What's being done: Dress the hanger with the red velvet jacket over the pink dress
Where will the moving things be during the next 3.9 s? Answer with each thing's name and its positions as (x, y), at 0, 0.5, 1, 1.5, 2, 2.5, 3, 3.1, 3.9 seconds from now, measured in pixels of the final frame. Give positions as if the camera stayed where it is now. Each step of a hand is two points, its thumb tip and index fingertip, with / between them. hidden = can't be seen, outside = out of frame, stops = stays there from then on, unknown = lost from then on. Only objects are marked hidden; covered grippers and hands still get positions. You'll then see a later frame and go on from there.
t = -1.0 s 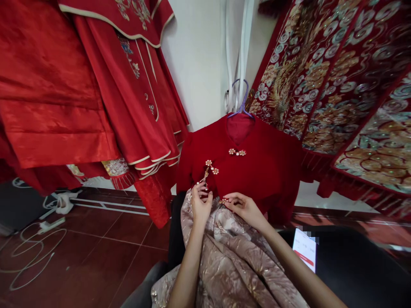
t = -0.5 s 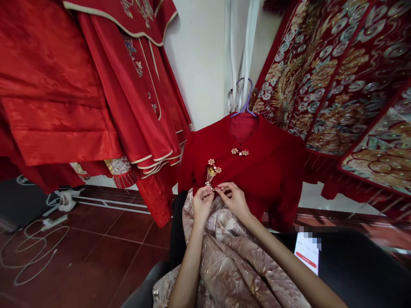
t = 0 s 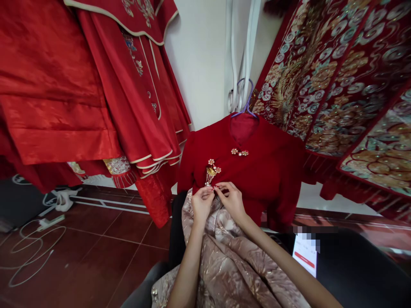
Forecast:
red velvet jacket: (242, 171) (242, 171) (242, 171) (242, 171) (242, 172) (242, 171) (243, 167) (244, 167) (249, 165)
left hand: (214, 193)/(212, 189) (214, 193)/(213, 189) (215, 193)/(213, 189) (215, 192)/(215, 191) (214, 193)/(214, 192) (225, 192)/(227, 193) (218, 165)/(221, 162) (219, 166)/(220, 163) (240, 157)/(241, 152)
right hand: (217, 188)/(216, 186) (218, 187)/(216, 186) (231, 200)/(227, 191) (223, 208)/(220, 192) (222, 209)/(219, 195) (230, 201)/(233, 192) (243, 196)/(246, 186) (243, 196)/(247, 186) (256, 194)/(260, 193)

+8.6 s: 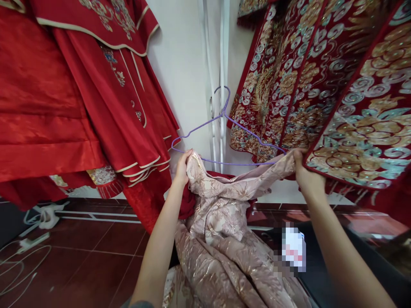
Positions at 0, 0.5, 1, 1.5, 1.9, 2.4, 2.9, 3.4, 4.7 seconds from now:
red velvet jacket: (187, 204) (187, 204) (187, 204) (187, 204) (187, 204) (183, 196) (182, 189) (227, 151) (227, 152)
pink brocade dress: (220, 241) (221, 242) (219, 238) (219, 233) (220, 252) stops
left hand: (192, 152)/(193, 154) (196, 154)/(198, 157) (170, 155)/(173, 156) (190, 135)/(191, 134) (179, 145)/(182, 147) (179, 187)/(184, 180) (180, 165)/(181, 169) (179, 137)/(182, 143) (218, 161)/(221, 157)
right hand: (294, 154)/(291, 154) (253, 136)/(251, 135) (260, 133)/(257, 130) (260, 134)/(255, 130) (284, 140)/(273, 137) unknown

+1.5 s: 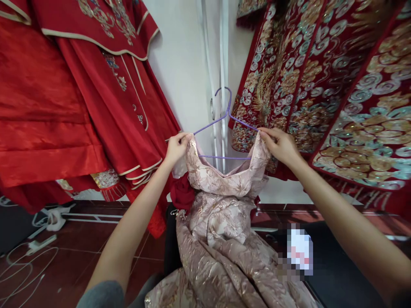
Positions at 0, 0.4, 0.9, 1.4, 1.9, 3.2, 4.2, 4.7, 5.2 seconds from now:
red velvet jacket: (183, 193) (183, 193) (185, 197) (184, 191) (227, 153) (234, 153) (231, 173) (228, 176) (229, 177)
pink brocade dress: (222, 235) (222, 257) stops
left hand: (191, 136)/(193, 135) (181, 146)/(184, 148) (182, 188)/(187, 181) (182, 166)/(183, 170) (181, 138)/(184, 145) (220, 162)/(223, 157) (222, 161)/(222, 157) (227, 160)/(225, 159) (225, 160)/(225, 161)
right hand: (262, 134)/(257, 129) (288, 139)/(276, 137) unknown

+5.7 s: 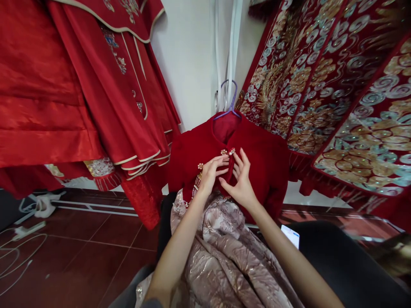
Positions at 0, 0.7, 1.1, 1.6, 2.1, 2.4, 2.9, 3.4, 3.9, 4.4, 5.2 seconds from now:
left hand: (221, 160)/(229, 157) (213, 170)/(221, 169) (202, 174)/(200, 172) (204, 176)/(200, 170) (206, 173)/(202, 169) (203, 173)/(203, 169) (204, 174)/(204, 170) (209, 194)/(209, 187) (208, 199)/(198, 185) (204, 199)/(201, 191) (203, 196)/(202, 191)
right hand: (224, 178)/(242, 150) (221, 188)/(226, 177) (210, 180)/(214, 170) (210, 172)/(214, 163) (209, 171)/(212, 161) (209, 168)/(211, 159) (208, 168)/(211, 158) (225, 191)/(223, 187) (220, 198)/(220, 194) (219, 198)/(219, 195) (206, 192)/(207, 192)

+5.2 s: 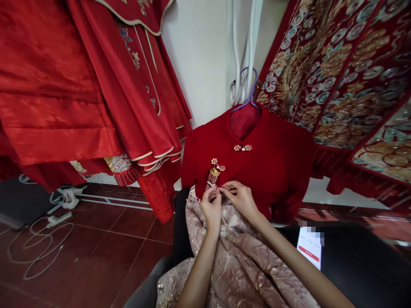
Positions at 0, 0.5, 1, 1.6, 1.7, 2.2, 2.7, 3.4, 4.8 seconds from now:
red velvet jacket: (247, 166) (246, 165) (246, 166) (246, 165) (247, 165) (247, 166) (248, 165) (250, 164) (268, 162)
left hand: (218, 192)/(216, 187) (217, 192)/(217, 188) (218, 192)/(216, 187) (218, 189)/(216, 189) (218, 189)/(216, 189) (218, 189)/(217, 189) (222, 183)/(227, 193) (218, 165)/(219, 165) (248, 151)/(249, 151)
right hand: (222, 188)/(222, 188) (221, 185)/(221, 186) (233, 195)/(229, 188) (226, 201)/(222, 189) (226, 201)/(222, 189) (226, 201)/(223, 189) (230, 200)/(234, 188) (239, 198)/(240, 187) (272, 196)/(265, 174)

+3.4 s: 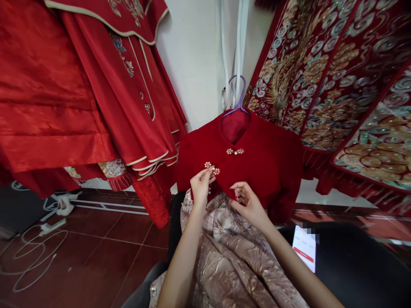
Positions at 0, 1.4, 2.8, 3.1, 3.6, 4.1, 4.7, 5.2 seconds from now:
red velvet jacket: (239, 168) (251, 166) hidden (193, 192) stops
pink brocade dress: (227, 257) (227, 257) (227, 257) (227, 257) (234, 233) stops
left hand: (211, 169)/(212, 168) (239, 155)/(240, 155) unknown
right hand: (231, 201)/(232, 190) (261, 199)/(254, 177) unknown

